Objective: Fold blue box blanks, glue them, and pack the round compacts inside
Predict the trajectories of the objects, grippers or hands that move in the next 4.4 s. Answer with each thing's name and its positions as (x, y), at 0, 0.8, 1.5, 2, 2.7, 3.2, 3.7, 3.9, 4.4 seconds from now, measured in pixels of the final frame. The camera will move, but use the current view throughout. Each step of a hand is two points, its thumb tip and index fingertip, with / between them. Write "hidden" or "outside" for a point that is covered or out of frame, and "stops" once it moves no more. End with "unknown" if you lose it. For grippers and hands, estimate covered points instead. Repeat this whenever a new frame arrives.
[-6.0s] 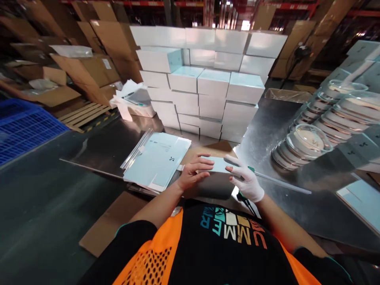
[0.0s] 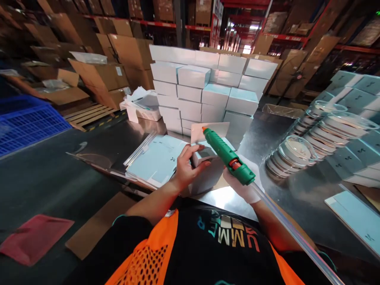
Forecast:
green hot glue gun: (229, 157) (241, 174) stops
light blue box: (208, 162) (216, 166) (213, 169) (222, 110) (236, 145) (223, 140) (215, 148) (211, 153) (221, 171)
round clear compact: hidden hidden hidden hidden (260, 164) (260, 164) (263, 153) (265, 148) (220, 166)
short stack of round compacts: (290, 158) (290, 158) (290, 158) (296, 160) (286, 142) (294, 148) (295, 162) stops
left hand: (209, 161)/(202, 148) (206, 159)/(204, 149) (213, 175)/(213, 162) (213, 144)/(201, 127) (220, 167)/(214, 149) (211, 165)/(208, 150) (201, 167)/(192, 152) (196, 170)/(188, 155) (207, 190)/(201, 172)
right hand: (225, 163)/(228, 166) (241, 157)/(236, 152) (219, 176)/(216, 159) (303, 158)/(301, 158) (291, 141)/(290, 143) (297, 148)/(295, 151) unknown

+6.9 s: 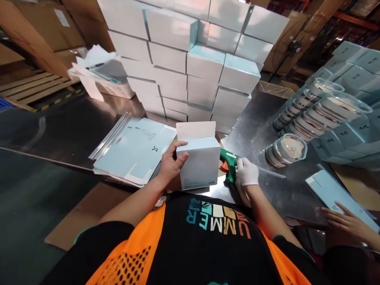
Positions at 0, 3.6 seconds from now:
light blue box: (199, 158) (214, 43)
left hand: (188, 152)/(185, 145) (169, 157)/(156, 135)

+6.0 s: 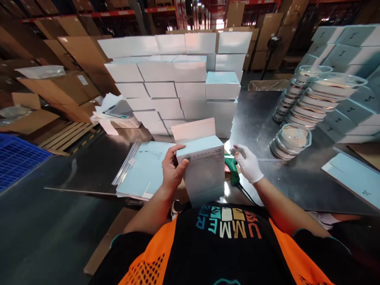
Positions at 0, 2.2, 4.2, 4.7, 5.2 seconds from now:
green hot glue gun: (232, 168) (232, 168) (222, 165) (238, 156) (236, 178)
light blue box: (202, 166) (208, 161) (206, 170) stops
left hand: (187, 160)/(183, 148) (202, 172)/(192, 155) (208, 168)/(200, 159) (200, 166)/(193, 157) (195, 168)/(193, 158)

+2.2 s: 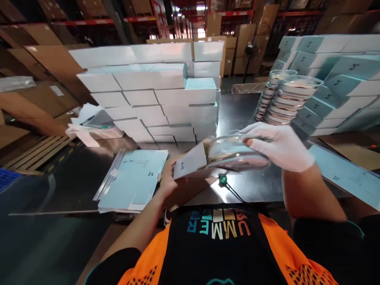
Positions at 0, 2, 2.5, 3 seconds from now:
green hot glue gun: (223, 180) (203, 167) (219, 156) (219, 178)
light blue box: (191, 164) (187, 173) stops
left hand: (188, 176)/(178, 160) (191, 171)/(183, 163) (183, 171)/(177, 162) (178, 172)/(176, 163)
right hand: (249, 139)/(247, 138) (200, 177)/(205, 177) (217, 157)/(215, 163) unknown

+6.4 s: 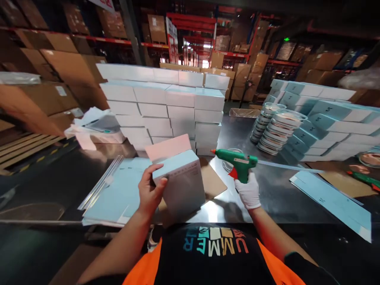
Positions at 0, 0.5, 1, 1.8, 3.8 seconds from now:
green hot glue gun: (236, 162) (232, 160) (228, 158) (232, 193) (232, 193)
light blue box: (179, 182) (191, 180) (191, 179) (193, 186) (185, 192)
left hand: (166, 176)/(161, 166) (191, 175)/(184, 164) (185, 172)/(178, 163) (184, 178)/(174, 166) (179, 195)/(170, 186)

